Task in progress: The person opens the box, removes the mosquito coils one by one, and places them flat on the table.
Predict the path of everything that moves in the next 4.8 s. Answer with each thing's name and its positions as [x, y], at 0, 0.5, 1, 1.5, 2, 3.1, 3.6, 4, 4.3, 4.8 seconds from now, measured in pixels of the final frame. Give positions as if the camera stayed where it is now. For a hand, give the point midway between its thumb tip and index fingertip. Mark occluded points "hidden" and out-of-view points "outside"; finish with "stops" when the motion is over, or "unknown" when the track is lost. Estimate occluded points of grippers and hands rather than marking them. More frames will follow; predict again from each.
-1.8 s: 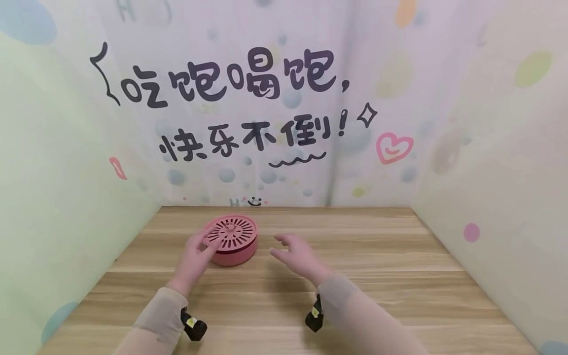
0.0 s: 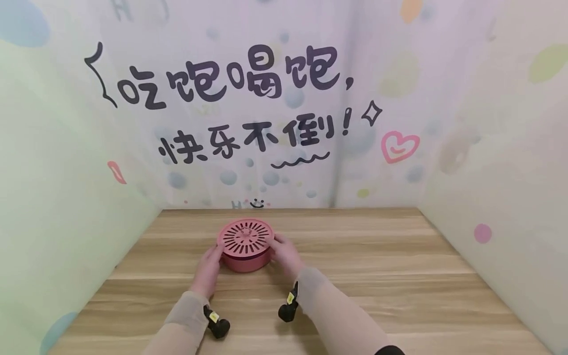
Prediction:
round pink box: [246, 252] [263, 252] [273, 256] [284, 261] [288, 265] [290, 271] stops
pink slotted lid: [246, 238] [263, 238] [273, 242] [283, 247] [288, 251] [290, 257] stops
left hand: [222, 241] [238, 241] [249, 245] [259, 250] [262, 254] [257, 257] [272, 240] [288, 245] stops
right hand: [266, 235] [285, 235] [297, 240] [308, 246] [312, 250] [313, 265] stops

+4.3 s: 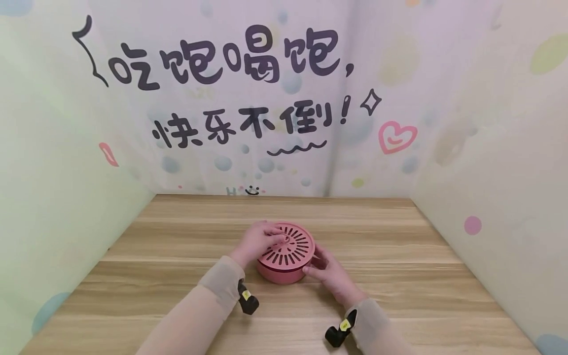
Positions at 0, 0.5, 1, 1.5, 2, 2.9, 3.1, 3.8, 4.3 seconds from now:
pink slotted lid: [285, 246] [285, 246] [281, 242] [254, 230] [229, 231] [218, 243] stops
left hand: [284, 236] [285, 236] [281, 232] [254, 221] [228, 222] [215, 236] [215, 237] [216, 236] [215, 229]

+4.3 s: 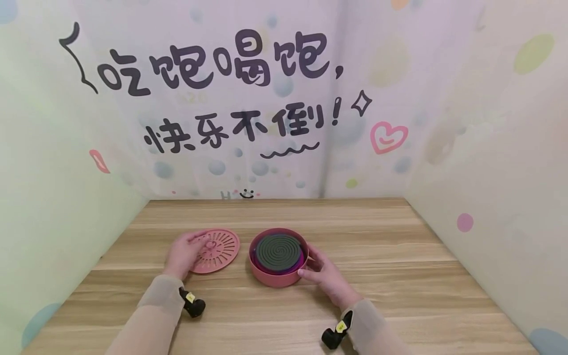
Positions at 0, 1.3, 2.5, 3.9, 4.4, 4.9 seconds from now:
left hand: [209, 233] [257, 253] stops

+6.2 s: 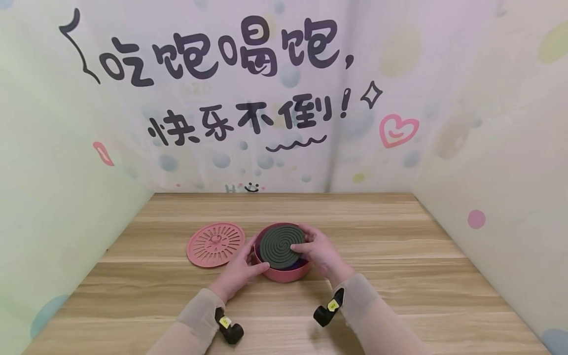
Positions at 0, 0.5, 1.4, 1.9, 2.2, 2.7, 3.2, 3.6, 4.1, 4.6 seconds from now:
dark green mosquito coil: [283, 247] [284, 247] [287, 241] [306, 223] [316, 213] [327, 210] [326, 219] [325, 224] stops
right hand: [293, 235] [294, 236] [300, 234] [318, 218] [328, 210] [337, 209] [336, 219] stops

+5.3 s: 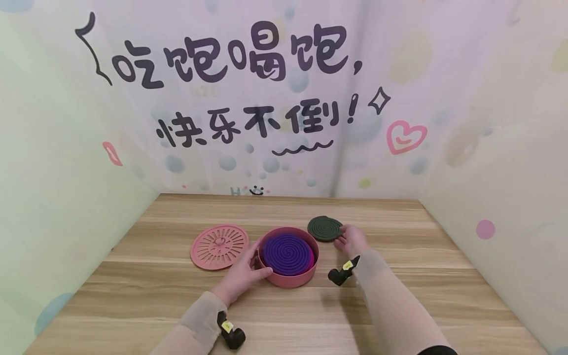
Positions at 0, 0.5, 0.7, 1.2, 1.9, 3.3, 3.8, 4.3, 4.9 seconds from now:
right hand: [342, 228] [344, 228] [342, 227] [332, 225] [307, 229] [299, 237] stops

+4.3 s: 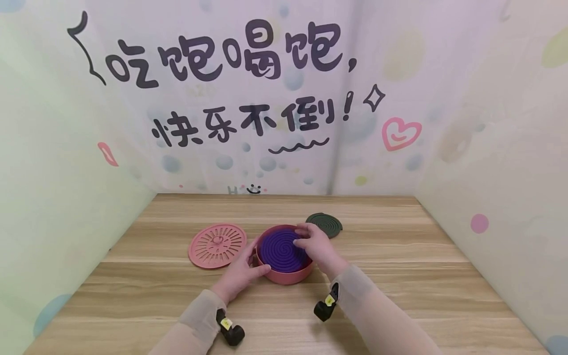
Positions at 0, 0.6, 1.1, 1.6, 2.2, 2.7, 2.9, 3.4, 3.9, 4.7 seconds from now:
purple mosquito coil: [284, 250] [283, 250] [282, 249] [282, 249] [283, 248] [285, 246] [285, 245] [286, 241] [302, 230] [347, 221]
right hand: [295, 232] [295, 231] [292, 235] [292, 235] [293, 236] [295, 235] [295, 234] [299, 231] [313, 223] [360, 219]

